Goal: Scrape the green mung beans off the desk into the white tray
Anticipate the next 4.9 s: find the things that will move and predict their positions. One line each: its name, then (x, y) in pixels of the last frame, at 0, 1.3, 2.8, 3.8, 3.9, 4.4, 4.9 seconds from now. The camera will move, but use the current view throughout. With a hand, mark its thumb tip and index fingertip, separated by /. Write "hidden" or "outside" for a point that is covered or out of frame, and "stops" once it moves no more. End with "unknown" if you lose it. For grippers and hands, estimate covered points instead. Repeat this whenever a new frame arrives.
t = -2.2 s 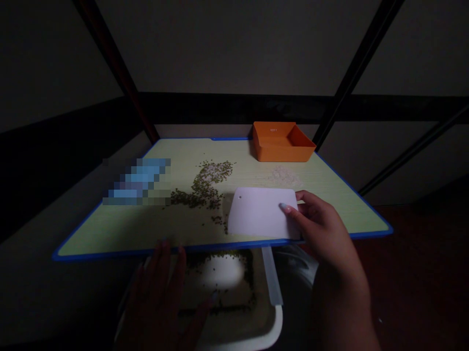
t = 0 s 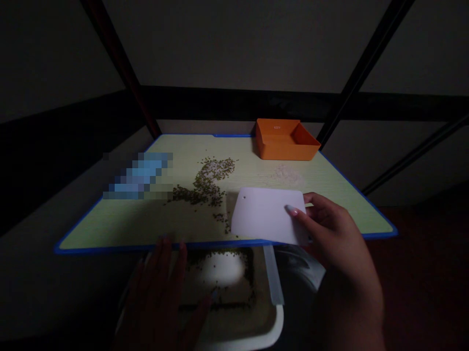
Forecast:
white plastic scraper: (270, 214) (264, 206) (270, 216) (267, 215) (266, 215) (274, 216) (277, 211)
right hand: (289, 209)/(291, 210) (283, 202)/(284, 203) (290, 209)/(289, 211) (286, 209)/(287, 210) (287, 210)/(286, 211) (293, 209)/(293, 211) (295, 206)/(297, 208)

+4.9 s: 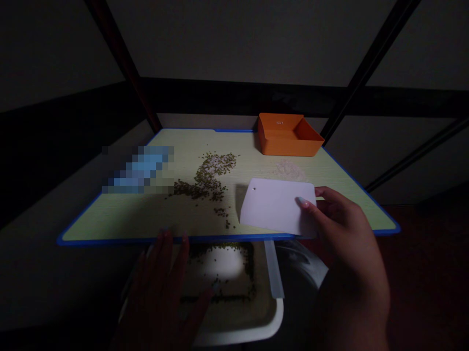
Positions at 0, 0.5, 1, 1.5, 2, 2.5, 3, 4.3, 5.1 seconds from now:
white plastic scraper: (279, 206) (270, 208) (272, 211) (271, 213) (271, 207) (302, 191) (272, 203) (289, 185) (249, 201)
right hand: (298, 201)/(300, 203) (290, 204)/(292, 206) (290, 204)/(291, 203) (292, 210)/(297, 212) (291, 205)/(298, 209) (320, 193)/(329, 200) (291, 202)/(299, 208) (301, 188)/(307, 193) (271, 200)/(275, 205)

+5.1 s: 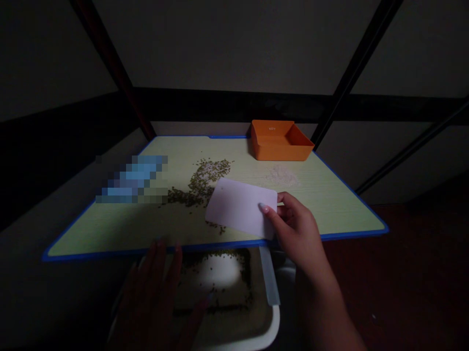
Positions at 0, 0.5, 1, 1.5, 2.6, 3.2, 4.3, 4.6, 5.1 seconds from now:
white plastic scraper: (243, 208) (260, 207) (254, 211) (261, 214) (256, 214) (252, 218) (264, 206) (262, 208) (259, 211)
right hand: (263, 207)/(268, 211) (281, 205)/(282, 206) (275, 207)/(274, 207) (282, 209)/(281, 210) (277, 209)/(276, 211) (271, 212)/(272, 214) (281, 205)/(286, 205) (281, 206)/(286, 207) (278, 207)/(282, 209)

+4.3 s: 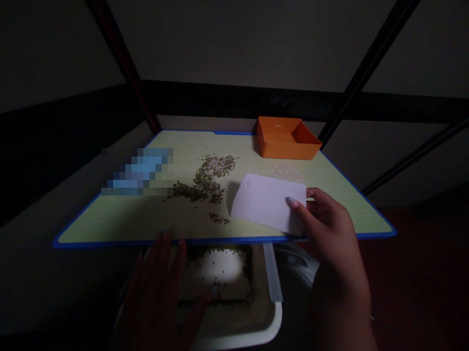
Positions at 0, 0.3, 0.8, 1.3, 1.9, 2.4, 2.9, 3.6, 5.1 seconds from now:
white plastic scraper: (270, 203) (267, 205) (264, 208) (265, 209) (261, 208) (262, 211) (261, 216) (265, 206) (259, 215)
right hand: (287, 202)/(292, 203) (287, 203)/(291, 205) (284, 205)/(287, 206) (283, 205)/(286, 207) (280, 205)/(284, 207) (282, 207)/(284, 209) (279, 210)/(282, 212) (283, 203)/(288, 204) (278, 210)/(280, 211)

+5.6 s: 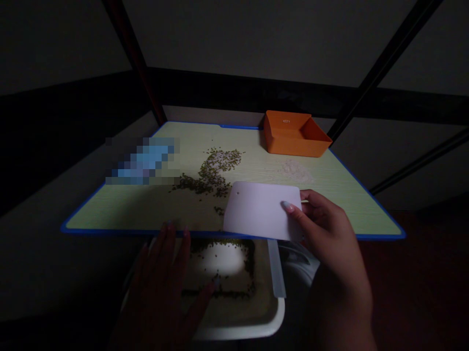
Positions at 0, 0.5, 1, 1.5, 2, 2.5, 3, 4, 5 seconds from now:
white plastic scraper: (263, 210) (260, 211) (258, 210) (261, 210) (263, 208) (260, 209) (257, 211) (214, 268) (256, 235)
right hand: (283, 205)/(286, 208) (282, 207)/(283, 209) (279, 207)/(282, 211) (281, 207)/(283, 209) (283, 204)/(285, 207) (281, 206)/(281, 206) (280, 206)/(281, 209) (250, 295)/(229, 288) (299, 268)/(270, 261)

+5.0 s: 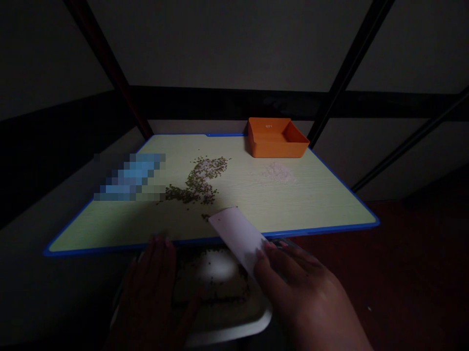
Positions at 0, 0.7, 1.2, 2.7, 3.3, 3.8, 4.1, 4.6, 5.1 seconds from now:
white plastic scraper: (239, 238) (264, 202) (243, 200) (210, 261) (259, 231) (284, 207) (277, 227) (270, 211) (266, 217)
right hand: (278, 265)/(254, 261) (292, 228)/(273, 222) (273, 215)/(259, 216) (254, 273)/(243, 292) (304, 258)/(278, 258) (309, 223)/(308, 234) (319, 246)/(309, 254) (297, 227)/(292, 236) (291, 223)/(289, 234)

